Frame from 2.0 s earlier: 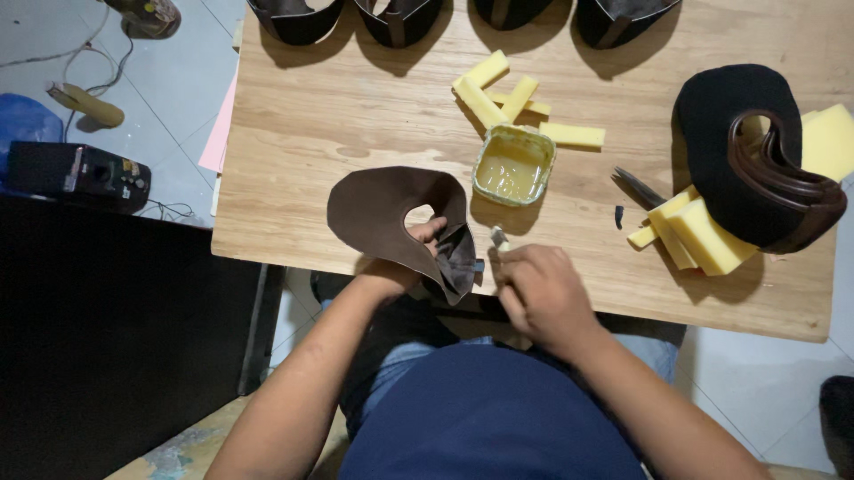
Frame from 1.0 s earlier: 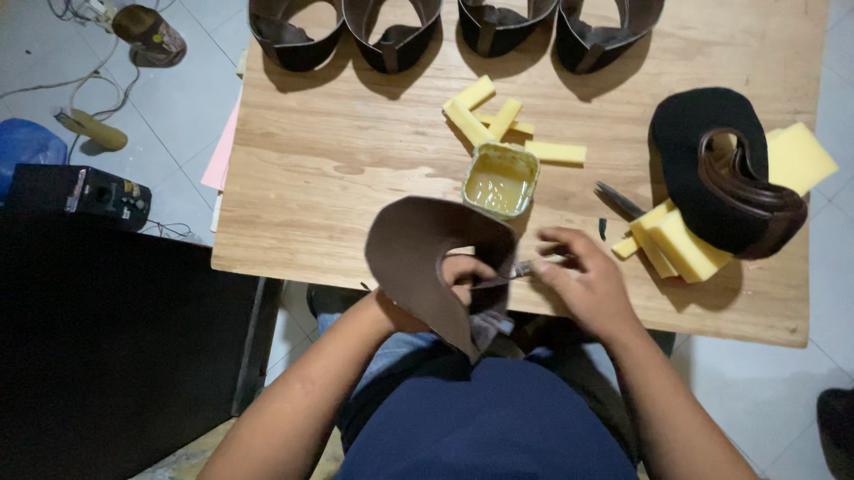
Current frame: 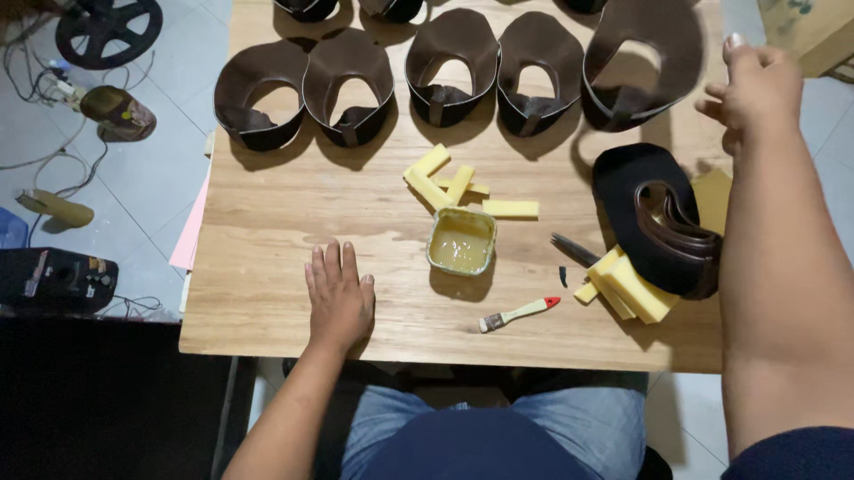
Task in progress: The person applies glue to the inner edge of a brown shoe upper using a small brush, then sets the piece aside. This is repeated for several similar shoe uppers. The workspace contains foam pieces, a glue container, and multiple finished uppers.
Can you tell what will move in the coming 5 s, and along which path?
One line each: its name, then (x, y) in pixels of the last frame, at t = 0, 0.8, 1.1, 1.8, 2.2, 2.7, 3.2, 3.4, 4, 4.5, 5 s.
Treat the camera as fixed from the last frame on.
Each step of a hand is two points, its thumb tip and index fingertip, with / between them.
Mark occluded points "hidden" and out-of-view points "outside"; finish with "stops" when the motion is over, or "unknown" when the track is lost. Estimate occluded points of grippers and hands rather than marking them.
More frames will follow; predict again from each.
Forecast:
small glue brush with red-tipped handle: (519, 313) (519, 313) (519, 313) (519, 313) (519, 313) (519, 313) (511, 316) (514, 306) (509, 246) (511, 254) (445, 333)
brown and black shoe upper: (643, 60) (612, 109) stops
brown and black shoe upper: (654, 216) (671, 218) (677, 227) (412, 419) (370, 399) (366, 417) (361, 380) (356, 380) (353, 348) (354, 344) (359, 352)
left hand: (370, 279)/(344, 244) (368, 278)/(343, 243) (370, 278)/(345, 243) (429, 333)/(441, 293) (407, 343)/(422, 317) (465, 379)/(447, 342) (405, 340)/(403, 319) (402, 337)/(402, 312) (398, 327)/(405, 301) (401, 328)/(409, 299) (406, 331)/(415, 306)
right hand: (731, 25)/(731, 41) (661, 290)/(684, 275) (661, 294)/(688, 295) (519, 328)/(505, 325) (489, 373)/(486, 354) (480, 352)/(472, 355) (525, 290)/(545, 312) (516, 293)/(547, 308) (513, 247)/(516, 235) (514, 246)/(520, 231) (461, 334)/(456, 325)

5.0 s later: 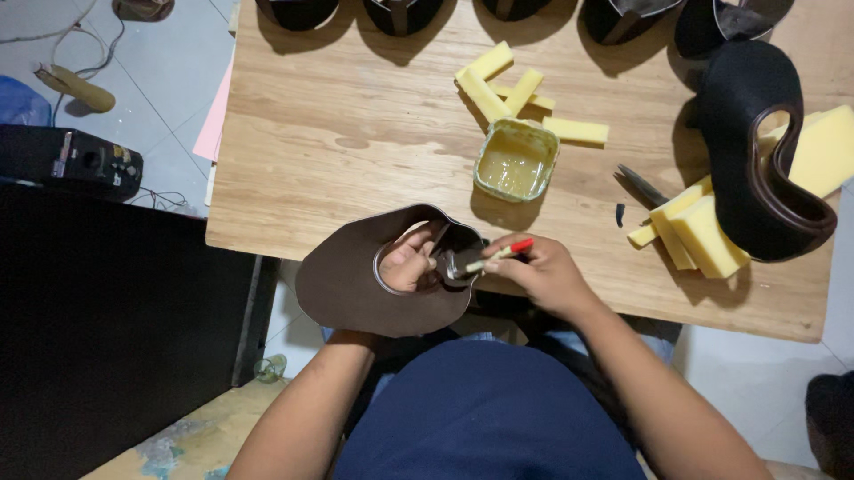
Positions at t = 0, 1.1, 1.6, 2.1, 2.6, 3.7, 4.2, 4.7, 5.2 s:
small glue brush with red-tipped handle: (488, 260) (481, 248) (562, 150) (483, 239) (479, 231) (481, 253) (485, 266) (506, 270) (511, 256)
brown and black shoe upper: (390, 271) (397, 258) (394, 260) (391, 264) (391, 261) (386, 258) (390, 258) (396, 270) (414, 298)
left hand: (435, 257)/(446, 232) (441, 260)/(464, 241) (436, 256)/(452, 221) (433, 255)/(448, 224) (429, 256)/(450, 228) (423, 235)/(425, 239) (427, 237)/(429, 236) (447, 255)/(446, 246) (453, 250)/(456, 243)
right hand: (494, 267)/(488, 256) (477, 258)/(476, 244) (550, 153)/(552, 143) (478, 240)/(476, 231) (477, 238)/(474, 225) (479, 264)/(475, 252) (491, 274)/(487, 266) (502, 269)/(499, 265) (497, 257)/(493, 253)

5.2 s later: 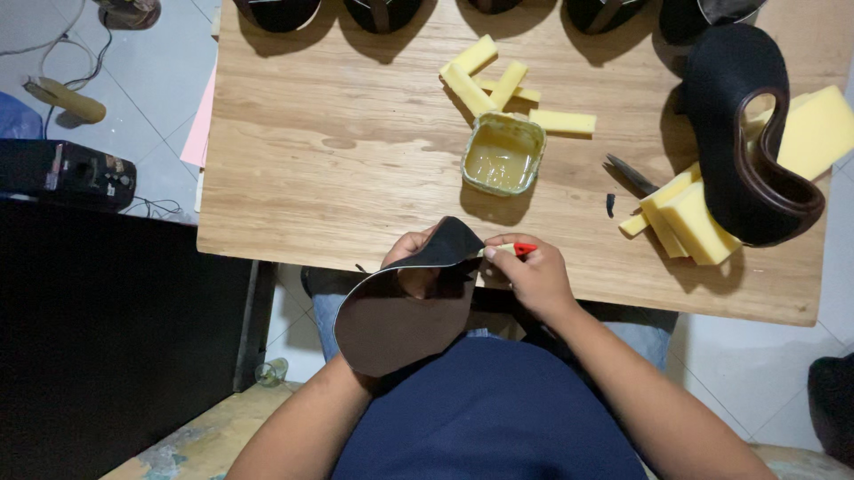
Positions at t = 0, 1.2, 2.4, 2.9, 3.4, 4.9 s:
small glue brush with red-tipped handle: (499, 251) (493, 258) (524, 162) (484, 239) (477, 266) (517, 222)
brown and black shoe upper: (407, 296) (418, 270) (393, 247) (380, 242) (394, 256) (390, 209)
left hand: (444, 247)/(447, 239) (443, 245)/(451, 243) (431, 234)/(429, 238) (424, 229)/(421, 233) (427, 241)/(422, 241) (423, 230)/(418, 234)
right hand: (490, 252)/(486, 248) (489, 264)/(490, 254) (515, 166)/(519, 158) (480, 250)/(476, 236) (473, 280)/(476, 268) (503, 225)/(505, 212)

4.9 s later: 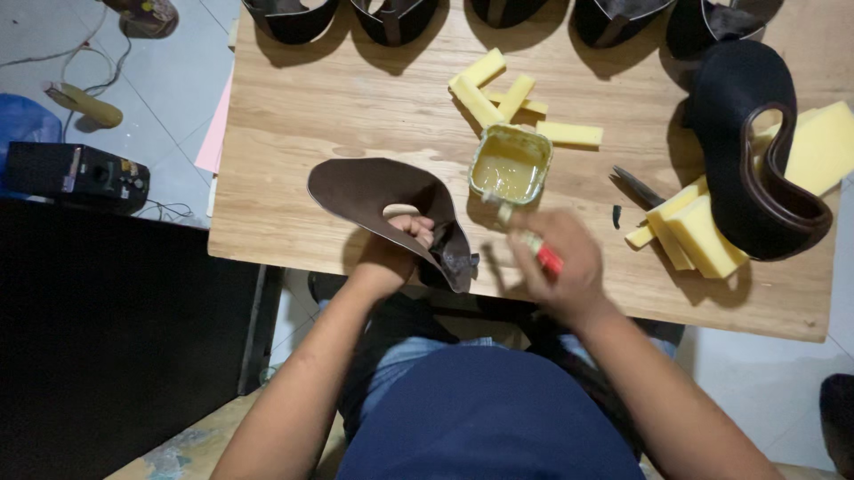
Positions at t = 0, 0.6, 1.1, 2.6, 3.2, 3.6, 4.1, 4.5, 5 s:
small glue brush with red-tipped handle: (523, 232) (528, 225) (481, 266) (481, 272) (487, 261) (502, 280) (492, 272) (487, 281) (501, 282)
brown and black shoe upper: (398, 216) (414, 198) (410, 197) (397, 214) (393, 215) (400, 218) (389, 275) stops
left hand: (429, 237)/(424, 242) (420, 230)/(436, 222) (415, 240)/(427, 234) (427, 239)/(428, 237) (428, 244)/(431, 240) (430, 252)/(431, 244) (426, 250)/(428, 228) (420, 243)/(429, 224) (438, 261)/(441, 243)
right hand: (509, 234)/(511, 221) (518, 238)/(513, 222) (481, 280)/(474, 264) (478, 281)/(473, 270) (490, 277)/(485, 267) (501, 290)/(498, 282) (486, 290)/(482, 277) (487, 287)/(481, 281) (506, 300)/(498, 294)

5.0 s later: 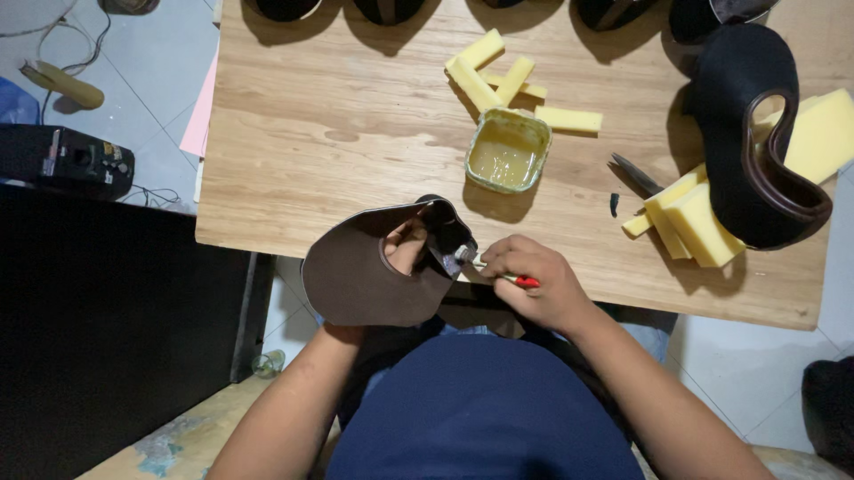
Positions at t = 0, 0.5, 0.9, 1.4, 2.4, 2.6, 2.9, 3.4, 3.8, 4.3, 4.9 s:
small glue brush with red-tipped handle: (496, 271) (506, 281) (490, 264) (503, 253) (556, 240) (553, 238) (569, 234) stops
brown and black shoe upper: (387, 263) (381, 255) (392, 258) (395, 258) (384, 263) (391, 259) (466, 299) (545, 230) outside outside outside
left hand: (433, 250)/(436, 231) (418, 228)/(426, 227) (422, 250)/(428, 255) (420, 253)/(423, 255) (412, 241)/(408, 257) (420, 241)/(415, 254) (474, 266)/(484, 256) (466, 255)/(480, 234) (395, 207)/(370, 172) (394, 215)/(367, 177) (396, 219)/(373, 171)
right hand: (501, 289)/(493, 283) (501, 283)/(501, 278) (483, 272)/(486, 262) (485, 262)/(490, 255) (555, 234)/(589, 210) (555, 233)/(585, 210) (514, 273)/(520, 218) (612, 237)/(621, 201) outside outside (720, 241)/(761, 217)

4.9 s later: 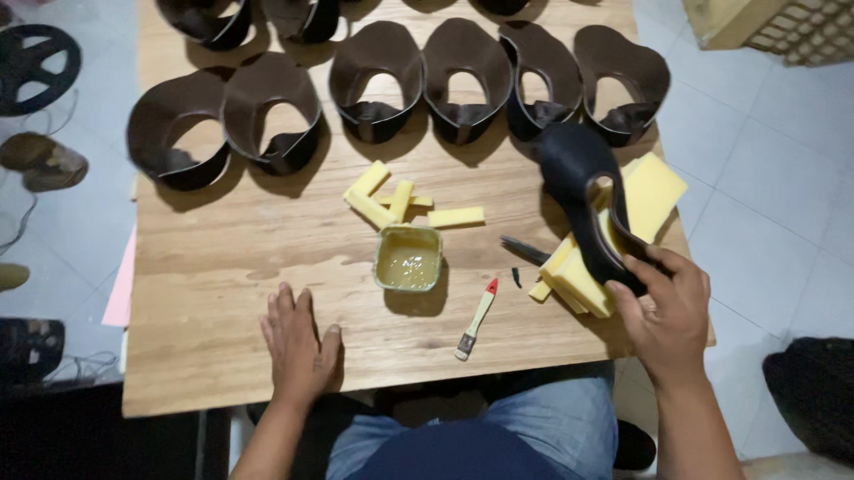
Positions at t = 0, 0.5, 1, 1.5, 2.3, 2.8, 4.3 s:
small glue brush with red-tipped handle: (478, 319) (478, 319) (478, 319) (478, 319) (478, 319) (478, 319) (423, 252)
brown and black shoe upper: (595, 208) (597, 211) (643, 178) (448, 391) (349, 368) (360, 412) (331, 404)
left hand: (336, 329)/(305, 290) (345, 354)/(313, 295) (323, 317)/(306, 292) (397, 368)/(390, 323) (386, 380)/(372, 335) (427, 404)/(381, 334) (373, 358)/(365, 331)
right hand: (608, 288)/(627, 262) (625, 283)/(644, 280) (704, 284)/(716, 299) (557, 370)/(553, 332) (447, 367)/(441, 355) (445, 366)/(433, 365) (443, 254)/(446, 242)

